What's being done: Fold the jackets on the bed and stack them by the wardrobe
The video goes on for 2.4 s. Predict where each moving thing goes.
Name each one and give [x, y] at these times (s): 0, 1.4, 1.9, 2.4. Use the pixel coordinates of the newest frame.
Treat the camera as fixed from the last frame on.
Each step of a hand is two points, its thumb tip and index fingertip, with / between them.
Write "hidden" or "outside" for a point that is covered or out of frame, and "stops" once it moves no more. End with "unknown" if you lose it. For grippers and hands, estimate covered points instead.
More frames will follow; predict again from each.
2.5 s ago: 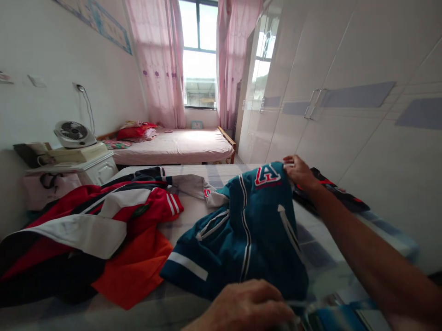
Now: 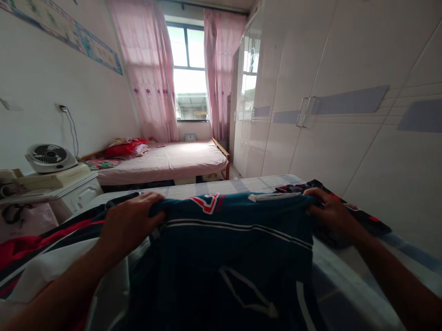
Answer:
teal varsity jacket with grey sleeves: [231, 253] [216, 220] [209, 145] [229, 243]
left hand: [165, 210]/[165, 204] [135, 224]/[141, 211] [138, 106]/[129, 99] [154, 319]/[172, 289]
right hand: [304, 205]/[301, 198] [286, 201]/[281, 198] [291, 122]/[286, 117] [326, 264]/[315, 258]

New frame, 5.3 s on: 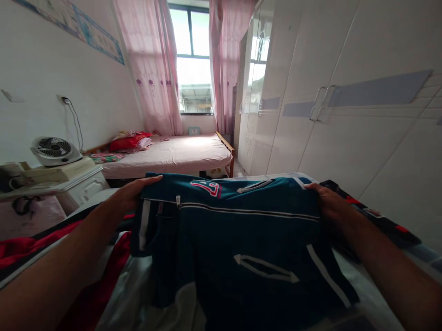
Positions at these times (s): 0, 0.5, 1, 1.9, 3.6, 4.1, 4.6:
teal varsity jacket with grey sleeves: [238, 234] [227, 152] [236, 227] [233, 253] [246, 296] [229, 271] [224, 274]
left hand: [168, 181]/[168, 189] [156, 106]/[153, 112] [166, 264]/[172, 236] [160, 298]/[169, 263] outside [175, 301]/[175, 279] [159, 319]/[158, 289]
right hand: [299, 189]/[297, 194] [308, 138]/[306, 138] unknown

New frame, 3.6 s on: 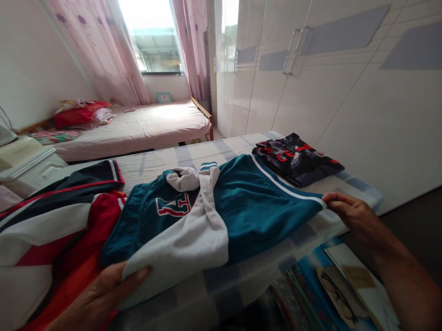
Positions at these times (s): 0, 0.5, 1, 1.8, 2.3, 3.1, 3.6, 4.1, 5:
teal varsity jacket with grey sleeves: [218, 216] [207, 208] [203, 210] [207, 213] [209, 210] [215, 209] [208, 209] [207, 203] [213, 209]
left hand: [145, 257]/[150, 261] [162, 230]/[161, 220] [151, 244]/[147, 229] [148, 250]/[155, 235] [154, 239]/[163, 231] [150, 200]/[154, 192] [153, 176]/[156, 181] [168, 167]/[168, 164] [148, 203]/[163, 200]
right hand: [323, 196]/[320, 194] [281, 184]/[278, 181] [225, 162]/[229, 164] [272, 152]/[267, 154] [289, 167]/[287, 168] [276, 166]/[267, 164] [240, 155]/[238, 157] [242, 160]/[238, 158] [253, 159]/[247, 160]

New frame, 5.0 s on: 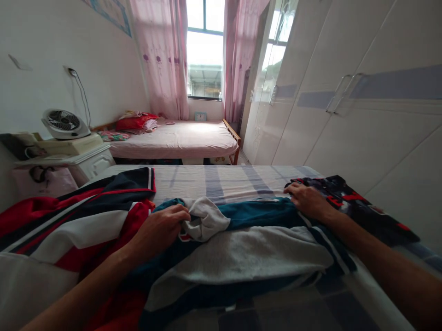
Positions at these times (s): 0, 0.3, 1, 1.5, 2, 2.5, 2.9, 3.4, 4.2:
teal varsity jacket with grey sleeves: [238, 248] [222, 248] [220, 250] [229, 250] [228, 249] [225, 246] [229, 248] [238, 251] [235, 248]
left hand: [176, 223]/[189, 223] [176, 208]/[169, 197] [170, 216]/[171, 194] [156, 215]/[171, 194] [176, 210]/[185, 207] [173, 217]/[184, 219] [200, 227]/[209, 214] [184, 230]/[191, 234] [201, 203]/[201, 205]
right hand: [290, 198]/[281, 197] [212, 191]/[218, 199] [196, 182]/[192, 185] [259, 219]/[254, 217] [292, 218]/[274, 202] [283, 204]/[272, 199] [241, 208]/[243, 203] [365, 186]/[347, 169] [300, 207]/[288, 198]

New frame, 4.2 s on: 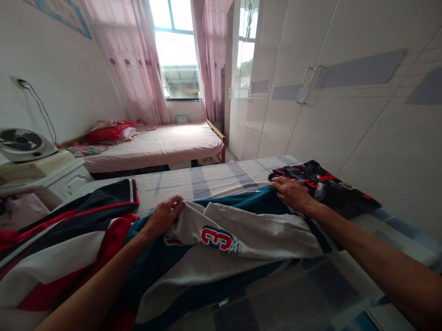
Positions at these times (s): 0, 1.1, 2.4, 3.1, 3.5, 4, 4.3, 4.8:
left hand: [185, 207]/[186, 209] [189, 227]/[194, 211] [185, 247]/[196, 226] [168, 221]/[171, 208] [179, 194]/[184, 188] [173, 228]/[177, 204] [167, 216]/[171, 212] [186, 209]/[183, 212]
right hand: [280, 194]/[269, 187] [281, 197]/[273, 192] [341, 226]/[331, 206] [313, 185]/[310, 177] [339, 146]/[344, 135] [288, 217]/[285, 207] [299, 213]/[289, 199] [226, 204]/[226, 201]

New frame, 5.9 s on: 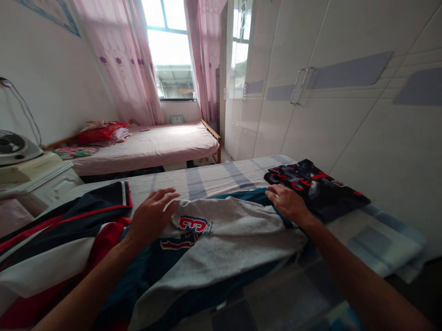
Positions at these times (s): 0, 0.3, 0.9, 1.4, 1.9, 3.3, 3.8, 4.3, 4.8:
teal varsity jacket with grey sleeves: [218, 246] [220, 247] [219, 243] [228, 243] [221, 249] [283, 226] [268, 231] [263, 228] [234, 240]
left hand: [176, 205]/[181, 198] [187, 224]/[188, 212] [177, 235]/[182, 223] [142, 239]/[144, 224] [126, 272]/[113, 271] [303, 182]/[297, 182] [229, 190]/[217, 187] [238, 193]/[231, 193] [187, 243]/[183, 239]
right hand: [266, 193]/[265, 192] [284, 207]/[284, 208] [280, 196]/[282, 192] [287, 195]/[284, 184] [236, 224]/[234, 208] [258, 262]/[243, 250] [340, 256]/[338, 239] [305, 226]/[316, 214] [265, 192]/[263, 180]

